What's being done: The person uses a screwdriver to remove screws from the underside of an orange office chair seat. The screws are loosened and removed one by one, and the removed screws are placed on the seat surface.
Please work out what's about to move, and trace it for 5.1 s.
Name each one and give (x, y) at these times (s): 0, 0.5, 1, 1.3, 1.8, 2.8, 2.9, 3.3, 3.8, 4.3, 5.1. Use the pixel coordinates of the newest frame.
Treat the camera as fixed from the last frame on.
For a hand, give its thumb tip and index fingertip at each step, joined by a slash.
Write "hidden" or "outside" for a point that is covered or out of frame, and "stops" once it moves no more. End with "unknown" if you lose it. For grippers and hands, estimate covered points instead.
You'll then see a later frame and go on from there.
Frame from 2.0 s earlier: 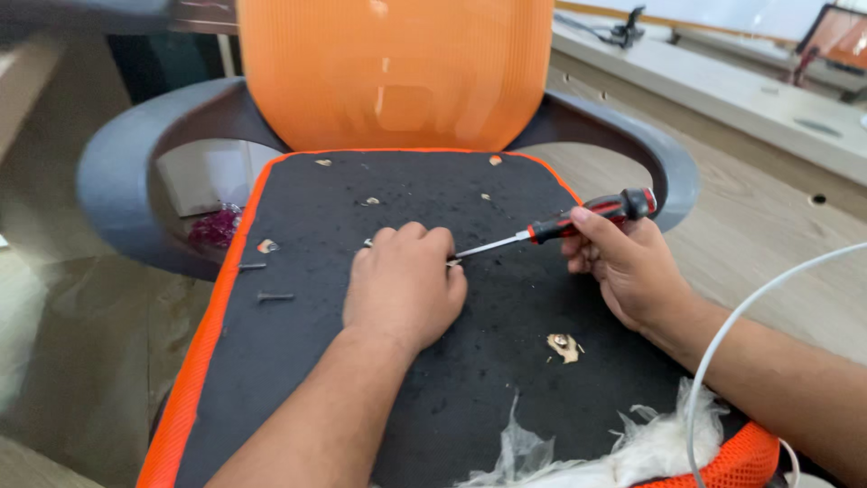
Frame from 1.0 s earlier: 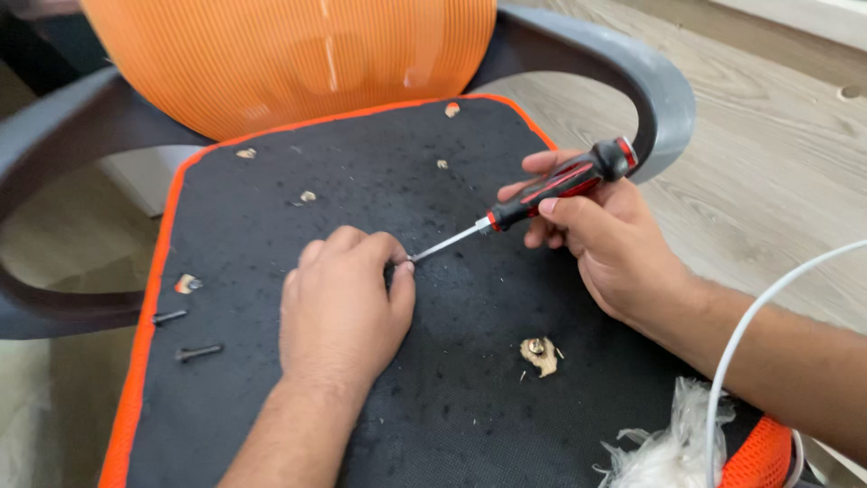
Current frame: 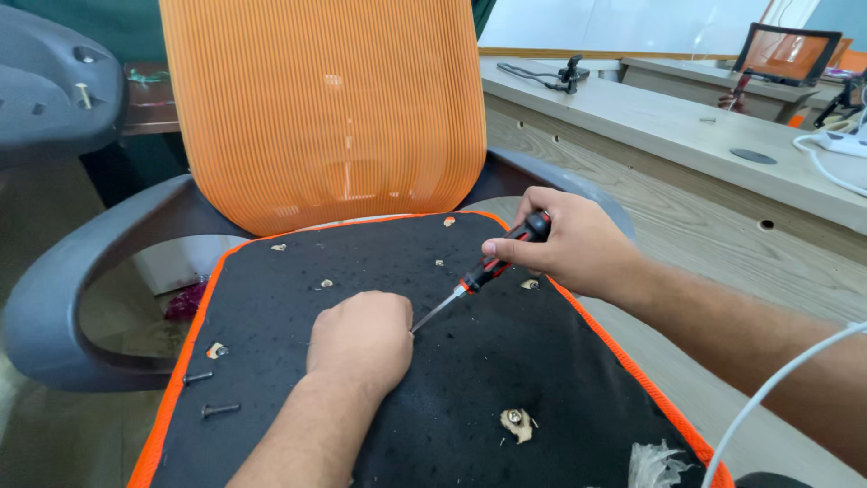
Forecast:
red and black screwdriver: (485, 270) (481, 266) (463, 256) (475, 257) (475, 253) (494, 265) (489, 264) (495, 267) (490, 259) (494, 265) (503, 264)
left hand: (395, 334)/(398, 337) (403, 333)/(398, 337) (410, 333)/(402, 331) (413, 334)/(399, 334) (410, 331)/(400, 332) (412, 333)/(400, 328) (412, 334)/(400, 328) (412, 331)/(402, 326) (412, 331)/(400, 326) (413, 338)/(402, 334) (433, 372)/(402, 343)
right hand: (492, 252)/(531, 245) (489, 236)/(516, 251) (457, 221)/(492, 228) (484, 230)/(493, 220) (486, 210)/(513, 215) (514, 206)/(520, 235) (523, 207)/(525, 222) (512, 219)/(523, 227) (502, 236)/(514, 237) (516, 249)/(516, 238) (517, 245)/(520, 233)

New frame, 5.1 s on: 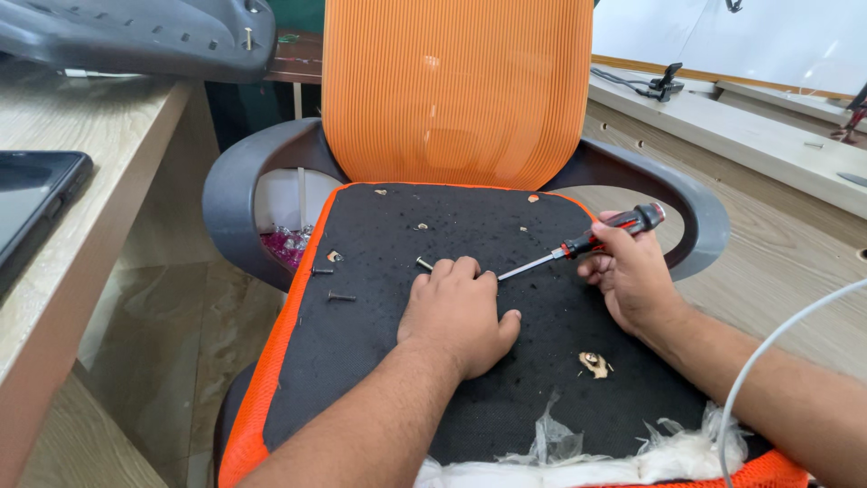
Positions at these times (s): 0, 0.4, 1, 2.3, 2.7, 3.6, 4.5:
right hand: (600, 227)/(603, 219) (606, 231)/(604, 221) (599, 220)/(599, 231) (608, 237)/(605, 230) (617, 209)/(609, 225) (605, 230)/(601, 224) (601, 218)/(600, 220)

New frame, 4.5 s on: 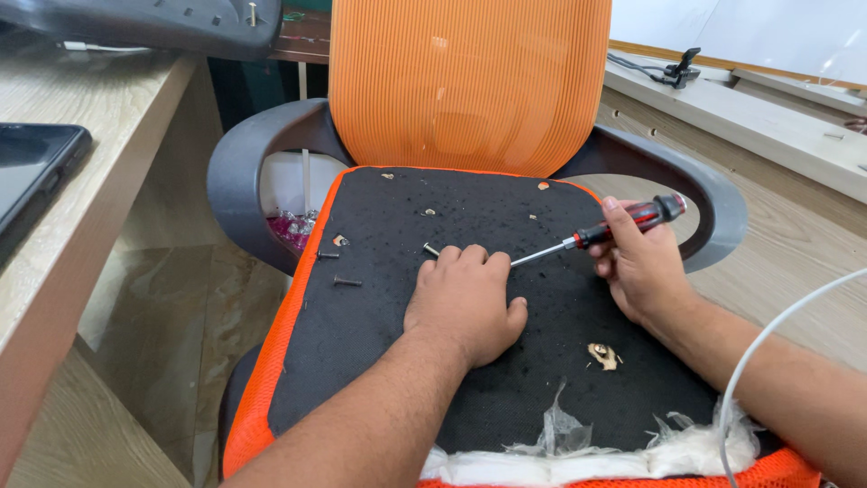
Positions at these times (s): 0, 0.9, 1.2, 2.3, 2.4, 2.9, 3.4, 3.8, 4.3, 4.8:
right hand: (612, 205)/(611, 207) (614, 214)/(620, 205) (613, 212)/(623, 206) (609, 225)/(622, 202) (602, 213)/(624, 204) (605, 214)/(624, 207) (607, 226)/(623, 205) (603, 226)/(621, 207) (605, 212)/(624, 204) (607, 214)/(622, 207)

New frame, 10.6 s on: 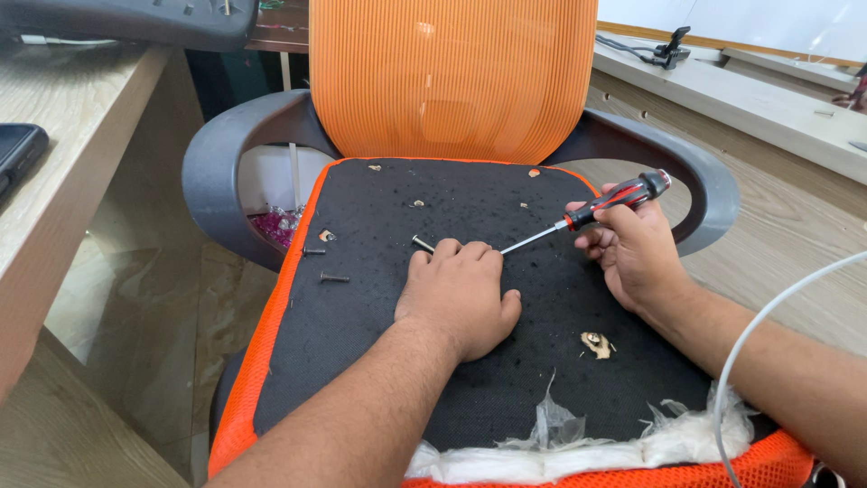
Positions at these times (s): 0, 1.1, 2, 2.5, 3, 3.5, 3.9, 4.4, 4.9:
red and black screwdriver: (585, 214) (589, 218) (583, 219) (581, 220) (581, 217) (583, 221) (584, 220) (531, 251) (504, 245)
right hand: (604, 212)/(610, 192) (600, 200)/(610, 195) (599, 210)/(608, 193) (596, 212)/(606, 192) (595, 208)/(604, 193) (597, 209)/(602, 199) (599, 208)/(610, 188) (541, 246)/(540, 194) (517, 239)/(519, 188)

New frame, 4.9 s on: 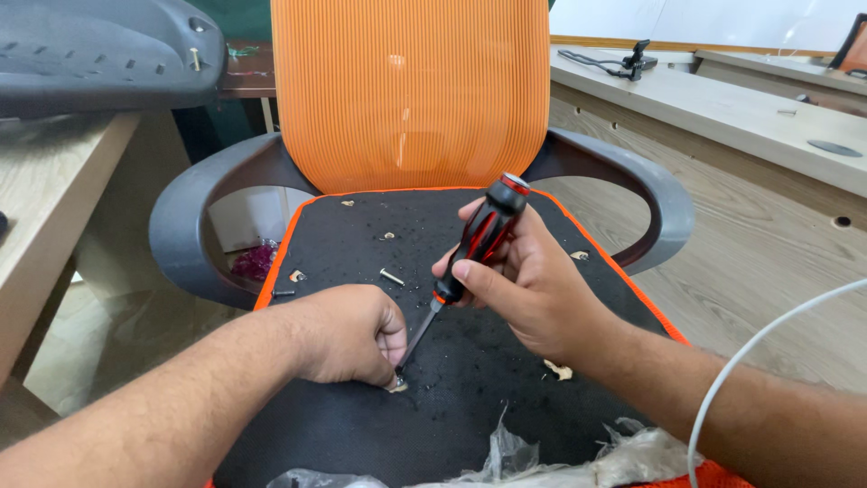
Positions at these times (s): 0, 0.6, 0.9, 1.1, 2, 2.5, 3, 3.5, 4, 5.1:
red and black screwdriver: (458, 275) (429, 271) (428, 270) (423, 275) (413, 273) (418, 272) (410, 271) (404, 275) (393, 264) (396, 293)
left hand: (391, 389)/(382, 372) (396, 391)/(385, 372) (397, 387)/(381, 372) (403, 389)/(385, 376) (398, 391)/(382, 375) (397, 393)/(390, 379) (396, 394)/(387, 375) (400, 392)/(375, 389) (402, 381)/(374, 380) (401, 391)/(381, 382)
right hand: (468, 269)/(469, 218) (431, 265)/(424, 210) (412, 264)/(421, 225) (408, 263)/(419, 202) (400, 260)/(405, 237) (399, 272)/(407, 246) (390, 273)/(399, 250) (384, 288)/(402, 285) (356, 271)/(398, 271) (368, 177)/(392, 234)

